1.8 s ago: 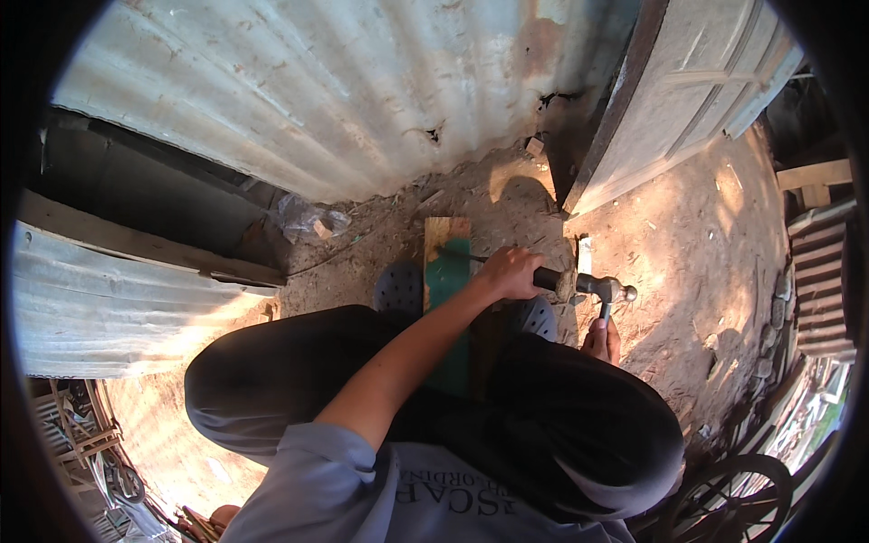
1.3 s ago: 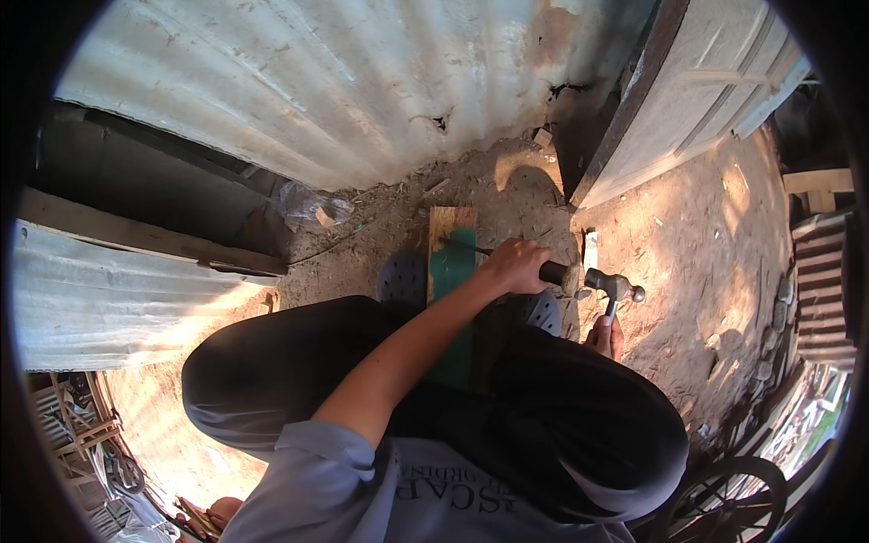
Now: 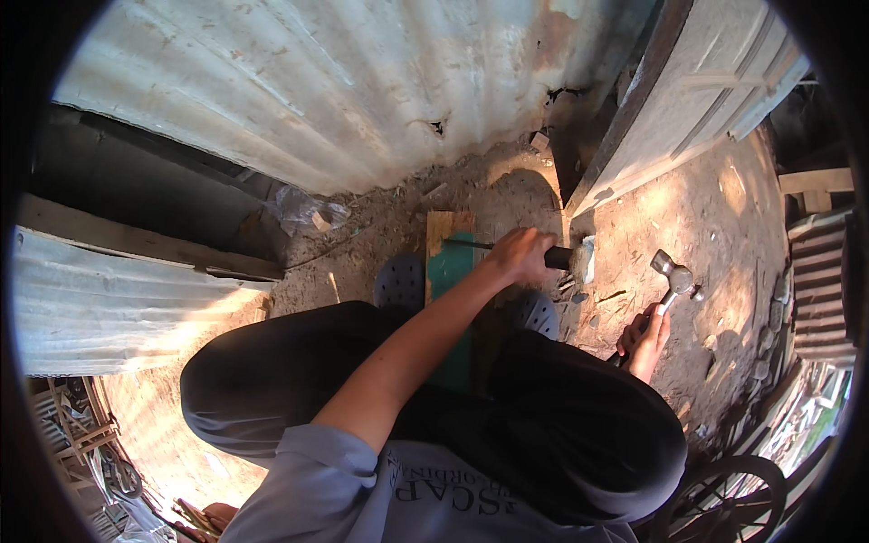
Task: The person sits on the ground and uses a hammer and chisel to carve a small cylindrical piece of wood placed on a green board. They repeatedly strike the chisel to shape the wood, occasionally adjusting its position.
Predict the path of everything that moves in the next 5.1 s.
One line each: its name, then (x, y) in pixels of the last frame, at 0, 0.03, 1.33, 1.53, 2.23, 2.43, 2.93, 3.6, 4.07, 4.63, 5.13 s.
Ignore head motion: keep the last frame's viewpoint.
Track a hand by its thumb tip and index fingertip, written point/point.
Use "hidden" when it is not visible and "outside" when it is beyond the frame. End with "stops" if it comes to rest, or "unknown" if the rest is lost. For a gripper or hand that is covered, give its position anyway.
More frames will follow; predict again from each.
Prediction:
ball-peen hammer: (672, 292) (673, 292) (678, 307) (676, 306) (636, 263) (616, 261) (647, 264) (611, 277) (634, 254) (646, 232) (585, 185)
wooden-handled chisel: (524, 254) (524, 254) (529, 240) (529, 236) (529, 235) (526, 235) (530, 239) (493, 264) (520, 275) (518, 244) (473, 191)
left hand: (554, 273)/(549, 242) (555, 273)/(550, 242) (557, 250)/(551, 232) (558, 245)/(550, 230) (556, 244)/(549, 229) (557, 242)/(548, 224) (559, 250)/(546, 237) (519, 287)/(509, 270) (541, 296)/(535, 283) (547, 259)/(543, 234) (498, 196)/(498, 192)
right hand: (662, 306)/(646, 314) (663, 305)/(648, 314) (669, 319)/(653, 327) (667, 319)/(652, 326) (635, 277)/(621, 291) (613, 272)/(602, 290) (642, 271)/(626, 285) (609, 290)/(602, 309) (633, 270)/(630, 283) (645, 252)/(652, 269) (597, 220)/(604, 228)

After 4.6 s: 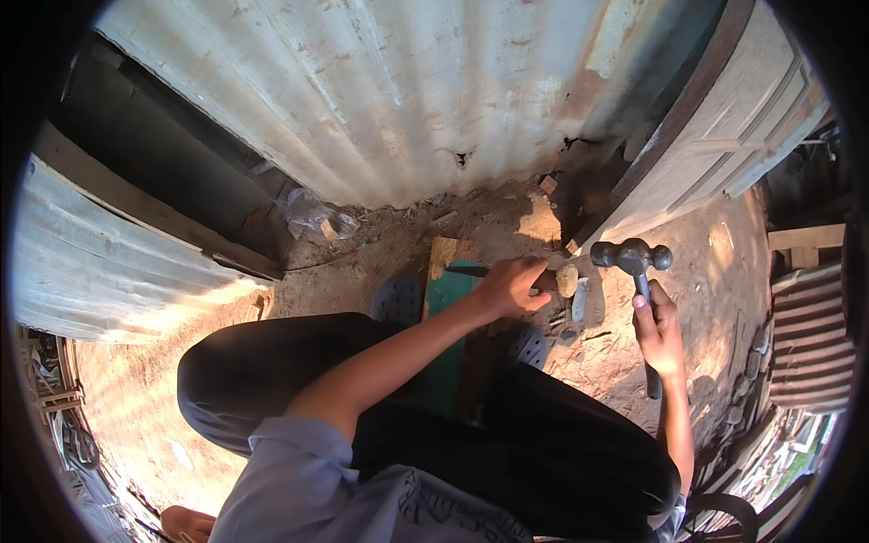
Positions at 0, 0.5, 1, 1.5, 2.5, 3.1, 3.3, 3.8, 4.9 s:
ball-peen hammer: (639, 277) (594, 231) (598, 240) (697, 236) (568, 245) (590, 247) (592, 254) (650, 294) (663, 318)
wooden-handled chisel: (519, 277) (486, 223) (493, 240) (494, 244) (492, 241) (487, 330) (488, 321) (518, 316) (526, 279)
left hand: (545, 293)/(543, 270) (509, 231)/(508, 227) (513, 250)/(516, 234) (509, 262)/(510, 237) (504, 260)/(503, 240) (500, 347)/(499, 344) (507, 344)/(511, 334) (533, 338)/(544, 324) (542, 295)/(543, 274)
right hand: (637, 294)/(641, 309) (601, 263)/(605, 270) (586, 269)/(589, 270) (651, 244)/(635, 244) (565, 274)/(576, 262) (589, 273)/(591, 272) (594, 278)/(598, 283) (643, 311)/(642, 326) (655, 331)/(648, 341)

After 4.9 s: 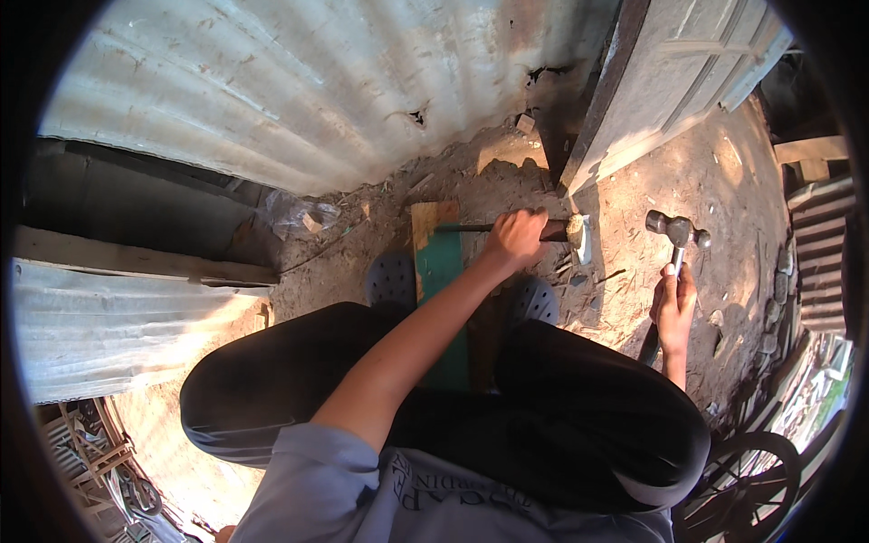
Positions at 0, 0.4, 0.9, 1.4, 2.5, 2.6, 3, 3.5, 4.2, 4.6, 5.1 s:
ball-peen hammer: (678, 250) (607, 253) (662, 246) (632, 244) (647, 244) (644, 244) (617, 234) (657, 234) (639, 240) (645, 238) (645, 245)
wooden-handled chisel: (520, 229) (507, 235) (518, 235) (515, 228) (513, 218) (513, 218) (513, 212) (509, 216) (508, 244) stops
left hand: (541, 244)/(537, 221) (526, 243)/(521, 224) (542, 249)/(542, 223) (539, 239)/(534, 216) (539, 220)/(528, 210) (539, 221)/(528, 210) (539, 215)/(529, 206) (531, 222)/(524, 210) (527, 263)/(523, 248) (537, 268)/(525, 250) (532, 270)/(525, 251)
right hand: (671, 266)/(665, 278) (610, 265)/(600, 279) (659, 258)/(643, 267) (629, 255)/(618, 273) (641, 255)/(627, 271) (639, 256)/(626, 271) (620, 247)/(608, 262) (640, 241)/(628, 258) (635, 251)/(621, 268) (641, 251)/(626, 266) (641, 256)/(626, 271)

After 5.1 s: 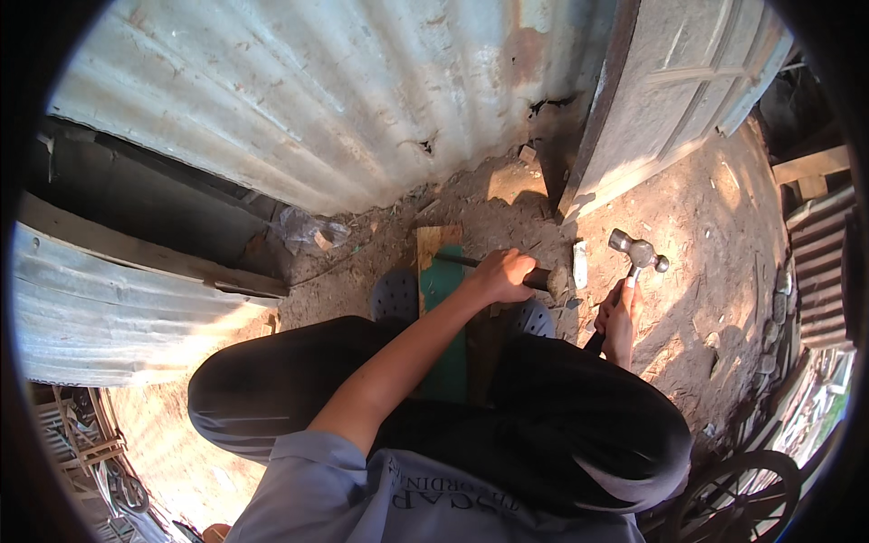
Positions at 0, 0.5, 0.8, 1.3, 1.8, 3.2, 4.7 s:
ball-peen hammer: (635, 267) (629, 268) (646, 277) (576, 281) (598, 278) (535, 155) (421, 145)
wooden-handled chisel: (509, 271) (505, 267) (512, 260) (490, 260) (502, 273) (395, 217) (401, 256)
left hand: (529, 292)/(523, 274) (524, 286)/(520, 270) (530, 274)/(526, 261) (513, 273)/(508, 260) (521, 291)/(526, 270) (407, 237)/(414, 229) (407, 274)/(407, 246)
right hand: (632, 278)/(617, 292) (624, 279)/(612, 296) (636, 286)/(619, 299) (581, 295)/(573, 311) (597, 289)/(587, 305) (533, 166)/(536, 179) (421, 171)/(453, 186)

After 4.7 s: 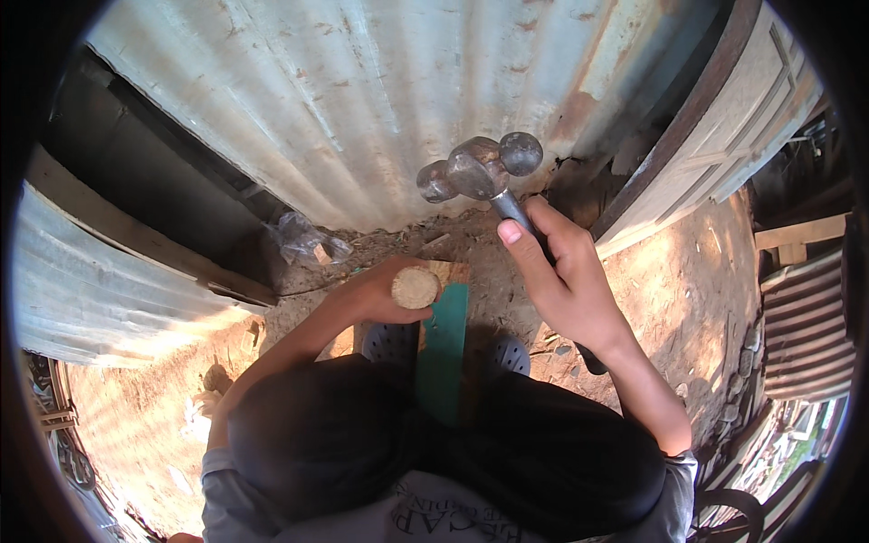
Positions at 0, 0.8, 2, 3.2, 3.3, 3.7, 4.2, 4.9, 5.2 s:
ball-peen hammer: (502, 202) (479, 245) (471, 280) (524, 282) (534, 274) (572, 313) (584, 314) (602, 320) (609, 324)
wooden-handled chisel: (415, 289) (419, 291) (426, 300) (454, 366) (464, 361) (472, 353) (475, 354) (498, 314) (501, 314)
left hand: (420, 308)/(422, 280) (426, 318)/(423, 269) (436, 320)/(441, 278) (456, 392)/(468, 379) (471, 386)/(483, 375) (475, 378)/(493, 362) (478, 383)/(495, 364) (513, 331)/(517, 305) (515, 328)/(519, 299)
right hand: (503, 230)/(521, 247) (487, 273)/(504, 274) (489, 299)/(501, 263) (523, 292)/(536, 289) (533, 291)/(536, 287) (572, 322)/(566, 319) (583, 317)/(577, 339) (601, 325)/(587, 336) (606, 326)/(590, 338)

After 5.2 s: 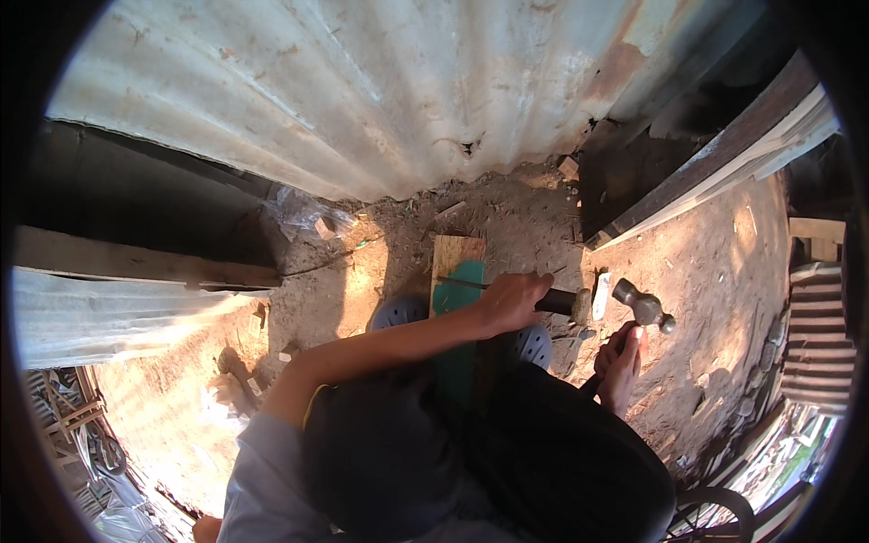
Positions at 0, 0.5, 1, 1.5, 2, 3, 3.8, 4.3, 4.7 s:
ball-peen hammer: (642, 322) (625, 316) (654, 309) (657, 321) (653, 322) (636, 326) (647, 322) (657, 339) (627, 327)
wooden-handled chisel: (523, 296) (519, 294) (475, 305) (505, 330) (503, 323) (484, 281) (512, 310) (512, 300) (505, 304)
left hand: (537, 312)/(544, 279) (535, 310)/(540, 284) (480, 318)/(487, 296) (516, 351)/(530, 335) (513, 348)/(529, 327) (499, 302)/(502, 272) (522, 338)/(536, 308) (522, 326)/(532, 294) (516, 334)/(530, 305)
right hand: (638, 324)/(619, 335) (632, 320)/(616, 333) (648, 317)/(627, 327) (655, 325)/(635, 333) (653, 327)/(633, 337) (633, 330)/(616, 340) (645, 330)/(627, 339) (654, 345)/(632, 347) (625, 334)/(607, 341)

